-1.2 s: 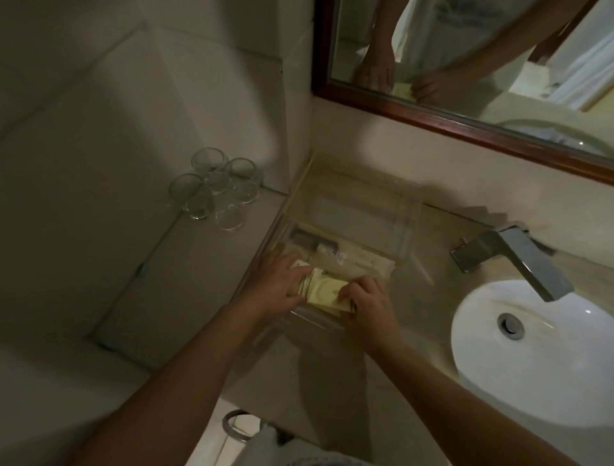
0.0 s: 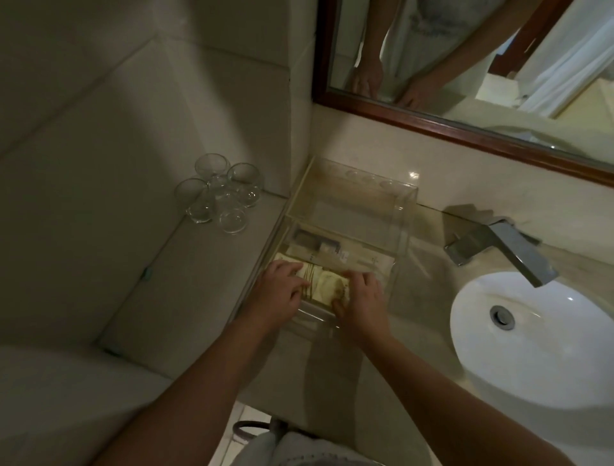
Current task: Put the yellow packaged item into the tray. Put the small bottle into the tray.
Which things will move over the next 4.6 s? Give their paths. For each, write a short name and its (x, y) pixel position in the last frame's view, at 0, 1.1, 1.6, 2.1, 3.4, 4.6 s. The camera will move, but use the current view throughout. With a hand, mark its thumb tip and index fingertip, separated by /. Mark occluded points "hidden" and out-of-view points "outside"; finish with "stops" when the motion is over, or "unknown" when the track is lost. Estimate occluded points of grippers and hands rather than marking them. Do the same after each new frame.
yellow packet: (327, 287) (346, 295) stops
small bottle with black cap: hidden outside outside outside (478, 440) (313, 252)
small bottle with black cap: hidden outside outside outside (562, 438) (349, 258)
left hand: (297, 291)/(309, 283) outside outside outside (441, 418)/(435, 392) (303, 260)/(309, 246)
right hand: (334, 300)/(343, 275) outside outside outside (502, 410)/(500, 395) (344, 269)/(346, 263)

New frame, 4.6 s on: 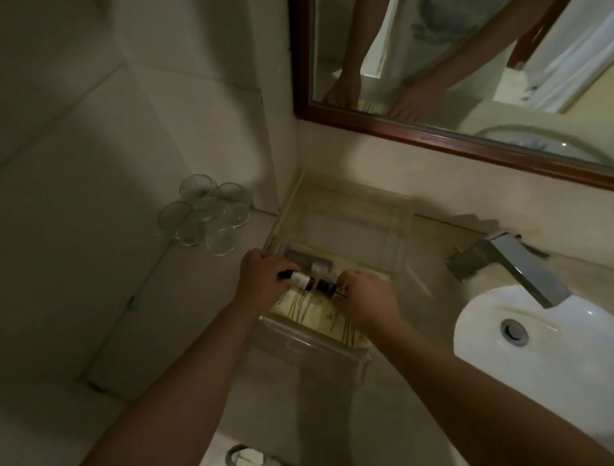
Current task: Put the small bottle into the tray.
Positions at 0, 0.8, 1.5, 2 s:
clear plastic tray: (322, 301) (322, 301) (322, 301) (328, 281)
left hand: (293, 283)/(298, 267) (290, 293)/(289, 274) (261, 287)/(261, 276) (265, 280)/(267, 264)
right hand: (335, 292)/(338, 285) (332, 293)/(337, 284) (374, 328)/(374, 327) (384, 304)/(381, 308)

